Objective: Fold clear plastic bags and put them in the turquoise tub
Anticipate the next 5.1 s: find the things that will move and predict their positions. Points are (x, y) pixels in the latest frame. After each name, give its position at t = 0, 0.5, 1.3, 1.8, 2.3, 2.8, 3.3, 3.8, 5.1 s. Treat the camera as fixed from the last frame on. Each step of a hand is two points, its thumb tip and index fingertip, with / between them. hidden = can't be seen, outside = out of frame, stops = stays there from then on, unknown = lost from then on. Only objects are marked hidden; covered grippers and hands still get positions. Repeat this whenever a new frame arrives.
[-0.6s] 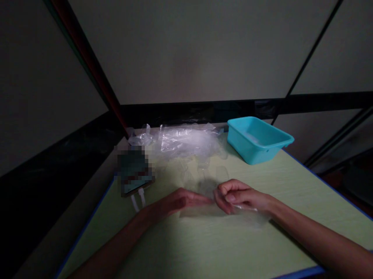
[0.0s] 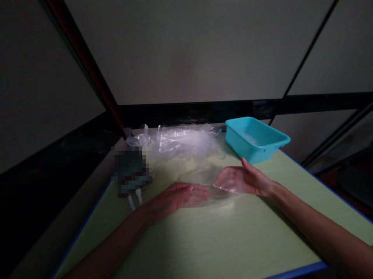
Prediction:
clear plastic glove: (210, 188) (211, 187) (207, 193) stops
left hand: (195, 189)/(207, 190) (192, 182)/(204, 182) (193, 184)/(204, 188) (192, 188)/(205, 186) (192, 182)/(190, 167) (195, 189)/(186, 163) (197, 207)/(192, 168) (195, 214)/(195, 171) (187, 219)/(193, 175)
right hand: (240, 158)/(223, 178) (246, 182)/(219, 169) (228, 200)/(214, 169) (232, 185)/(219, 166) (226, 182)/(218, 176) (224, 191)/(217, 179) (226, 202)/(216, 180) (226, 211)/(213, 182) (231, 201)/(215, 176)

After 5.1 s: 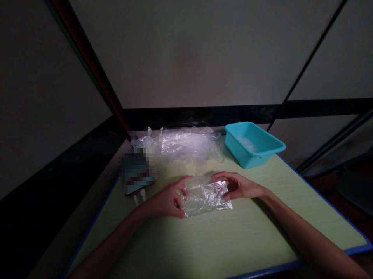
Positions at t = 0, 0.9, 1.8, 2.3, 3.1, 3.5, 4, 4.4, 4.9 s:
left hand: (186, 218)/(193, 178) (186, 216)/(193, 177) (186, 215)/(192, 176) (185, 185)/(189, 180) (185, 185)/(184, 174) (184, 184)/(182, 174) (182, 183)/(183, 177) (181, 183)/(180, 175) (180, 184)/(179, 176)
right hand: (227, 203)/(213, 180) (227, 212)/(211, 185) (228, 213)/(211, 184) (225, 200)/(213, 178) (216, 186)/(212, 175) stops

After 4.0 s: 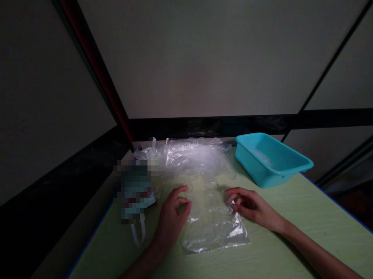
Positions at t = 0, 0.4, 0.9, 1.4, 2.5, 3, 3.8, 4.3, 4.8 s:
clear plastic glove: (212, 219) (211, 219) (211, 220) (212, 219) (217, 221) (224, 218) (216, 214) stops
left hand: (189, 204)/(190, 196) (188, 205)/(187, 193) (186, 205)/(186, 195) (185, 209)/(190, 205) outside/(208, 240) (240, 268)/(244, 219) outside/(262, 244) outside/(263, 248) outside/(253, 234)
right hand: (233, 208)/(225, 195) (232, 207)/(225, 196) (231, 207)/(225, 200) (234, 204)/(226, 198) outside/(240, 236) (245, 212)/(233, 193) (246, 212)/(235, 198) (247, 219)/(234, 207) (239, 195)/(231, 185)

